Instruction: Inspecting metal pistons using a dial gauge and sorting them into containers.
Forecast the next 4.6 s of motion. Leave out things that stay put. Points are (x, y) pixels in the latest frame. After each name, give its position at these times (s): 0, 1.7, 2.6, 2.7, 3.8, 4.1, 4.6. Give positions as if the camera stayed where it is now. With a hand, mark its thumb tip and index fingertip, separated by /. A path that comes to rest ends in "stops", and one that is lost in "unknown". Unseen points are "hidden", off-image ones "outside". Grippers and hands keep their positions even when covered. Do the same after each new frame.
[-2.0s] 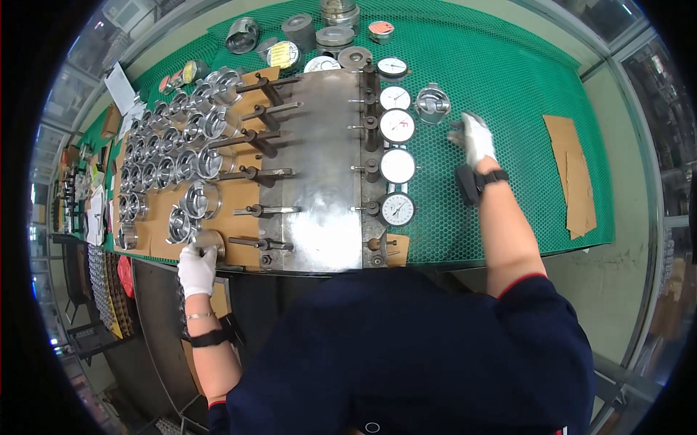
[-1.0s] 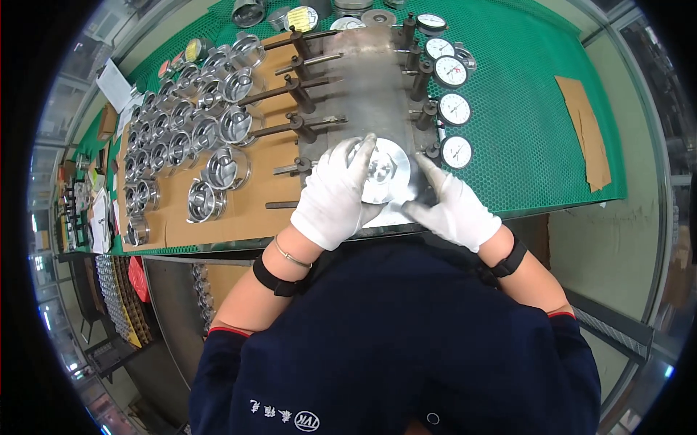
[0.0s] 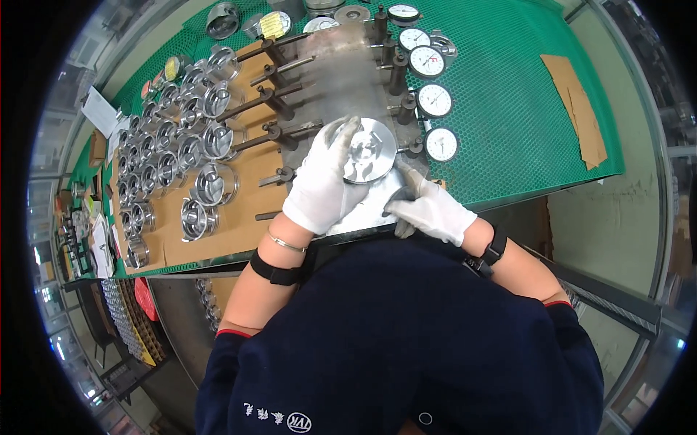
shiny metal piston: (365, 150) (471, 53) stops
shiny metal piston: (197, 219) (342, 197) (365, 152) (365, 152) (506, 84) (496, 64) (498, 60)
shiny metal piston: (215, 185) (215, 185) (215, 185) (215, 185) (212, 188) (213, 211) (307, 193)
left hand: (364, 180)/(358, 122) (299, 211)/(299, 213) (368, 184)/(360, 120) (368, 184)/(359, 120) (229, 207)/(214, 190) (229, 209)/(211, 219) (272, 219)/(273, 202)
right hand: (390, 208)/(398, 171) (363, 229)/(338, 136) (388, 206)/(395, 166) (388, 207)/(395, 168) (508, 96)/(503, 93) (508, 68)/(501, 70) (391, 197)/(368, 134)

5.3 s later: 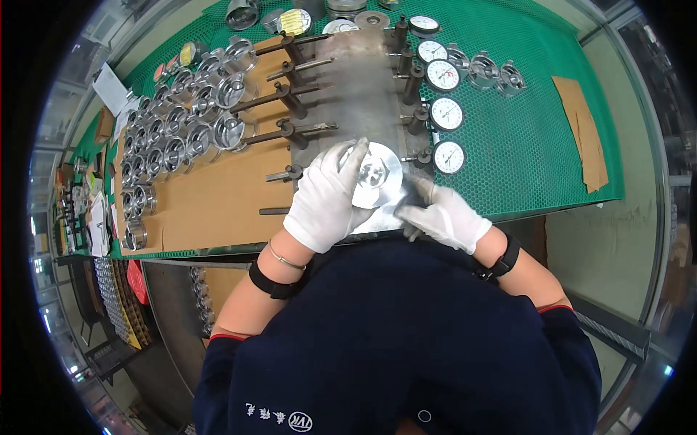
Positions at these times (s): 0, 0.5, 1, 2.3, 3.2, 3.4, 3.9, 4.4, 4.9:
shiny metal piston: (372, 175) (374, 157) (398, 186) (531, 88) stops
shiny metal piston: (156, 162) (156, 162) (156, 162) (156, 162) hidden hidden (189, 249) (367, 188) (375, 169)
shiny metal piston: (175, 153) (175, 153) (175, 153) (175, 153) (182, 186) (220, 237) (234, 219) stops
shiny metal piston: (176, 120) (176, 120) (176, 120) (176, 120) (176, 151) (210, 192) (229, 175) stops
shiny metal piston: (157, 129) (157, 129) (157, 129) (157, 129) (155, 164) (182, 197) (197, 182) stops
left hand: (371, 203)/(363, 142) (378, 189)/(369, 126) (381, 198)/(381, 139) (187, 184)/(172, 168) (182, 185)/(174, 165) (217, 227)/(207, 205) (173, 223)/(151, 211) (334, 213)/(327, 161) (374, 200)/(368, 136)
right hand: (398, 217)/(403, 181) (392, 212)/(402, 172) (417, 198)/(428, 143) (554, 155)/(550, 151) (545, 206)/(539, 200) (533, 174)/(526, 169) (503, 128)/(494, 115) (379, 216)/(371, 144) (395, 222)/(403, 178)

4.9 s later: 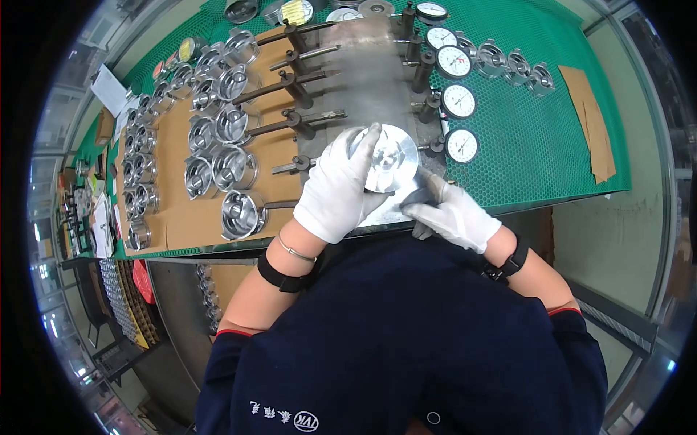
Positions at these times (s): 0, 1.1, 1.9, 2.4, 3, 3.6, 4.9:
shiny metal piston: (387, 158) (509, 110) (545, 99) (551, 103) stops
shiny metal piston: (242, 214) (242, 214) (227, 247) (369, 195) (389, 151) (387, 146) (561, 134)
shiny metal piston: (233, 169) (233, 169) (233, 169) (233, 169) (233, 169) (233, 169) (226, 210)
left hand: (384, 191)/(378, 124) (321, 186)/(317, 139) (220, 252)/(214, 254) (327, 203)/(331, 178) (389, 184)/(386, 120) (386, 180)/(385, 113) (230, 212)/(217, 210)
right hand: (407, 213)/(413, 168) (524, 120)/(521, 97) (551, 97)/(555, 96) (386, 228)/(369, 137) (405, 215)/(414, 169) (402, 209)/(414, 166) (566, 129)/(570, 126)

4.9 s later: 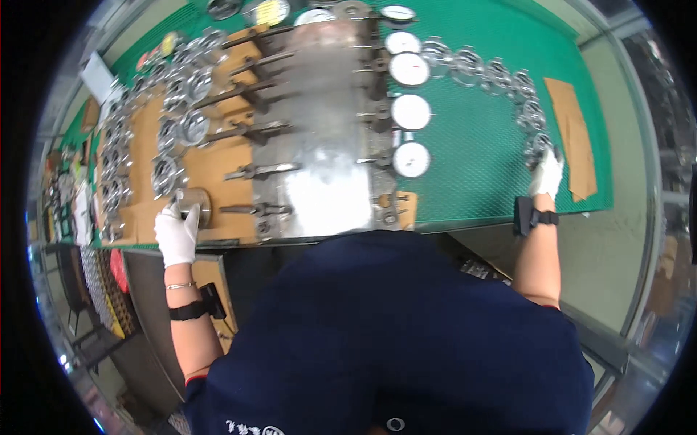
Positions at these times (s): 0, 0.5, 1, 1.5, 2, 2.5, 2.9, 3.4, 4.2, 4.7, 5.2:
shiny metal piston: (192, 207) (305, 200) (334, 174) (337, 155) (336, 157) (334, 155) (436, 178) (543, 186) stops
shiny metal piston: (167, 175) (167, 175) (167, 175) (167, 175) (167, 175) (167, 175) (167, 175) (169, 177) (321, 194) (334, 163) (335, 157)
left hand: (193, 209)/(182, 207) (264, 223)/(267, 194) (333, 202)/(325, 135) (339, 189)/(330, 118) (334, 190)/(328, 120) (334, 185)/(328, 117) (269, 177)/(269, 130) (171, 197)/(162, 191) (285, 210)/(278, 169) (335, 193)/(330, 128) (340, 188)/(332, 121)
right hand: (544, 145)/(550, 142) (317, 241)/(303, 141) (354, 224)/(369, 174) (353, 217)/(371, 172) (351, 219)/(372, 172) (351, 219)/(370, 174) (462, 184)/(462, 148) (544, 191)/(538, 191) (336, 226)/(322, 147) (352, 223)/(365, 178) (351, 219)/(369, 171)

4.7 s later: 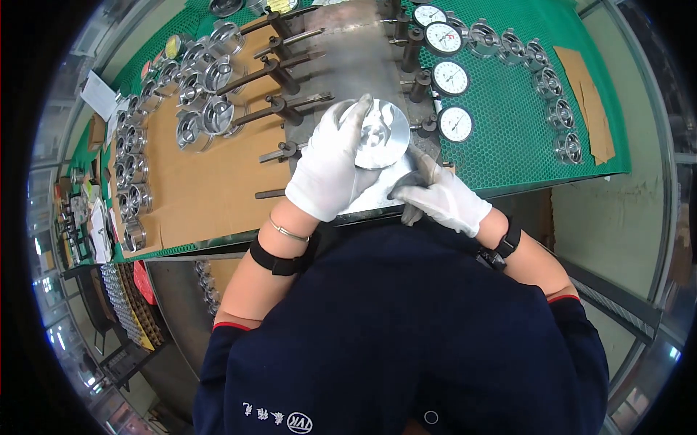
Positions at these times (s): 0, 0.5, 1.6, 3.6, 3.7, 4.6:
shiny metal piston: (378, 133) (378, 127) (543, 107) hidden hidden hidden
shiny metal piston: (220, 116) (220, 116) (216, 125) (399, 143) (395, 144) (393, 122)
left hand: (377, 167)/(369, 100) (382, 161)/(370, 92) (221, 114)/(212, 92) (385, 172)/(373, 114) (386, 174)/(373, 112) (394, 160)/(378, 97)
right hand: (399, 195)/(402, 151) (397, 191)/(405, 144) (544, 118)/(537, 117) (462, 147)/(458, 114) (468, 137)/(466, 105) (428, 96)/(424, 55)

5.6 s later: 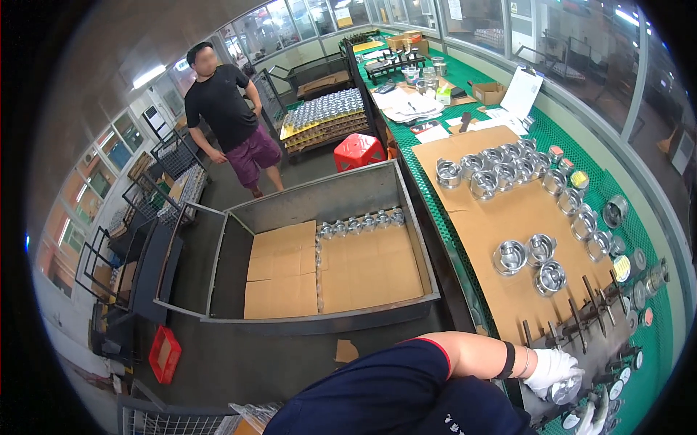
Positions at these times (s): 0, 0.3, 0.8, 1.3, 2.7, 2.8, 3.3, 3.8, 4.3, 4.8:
right hand: (593, 400)/(602, 388) (592, 402)/(599, 390) (588, 407)/(599, 396) (581, 416)/(594, 405) (572, 426)/(586, 412) stops

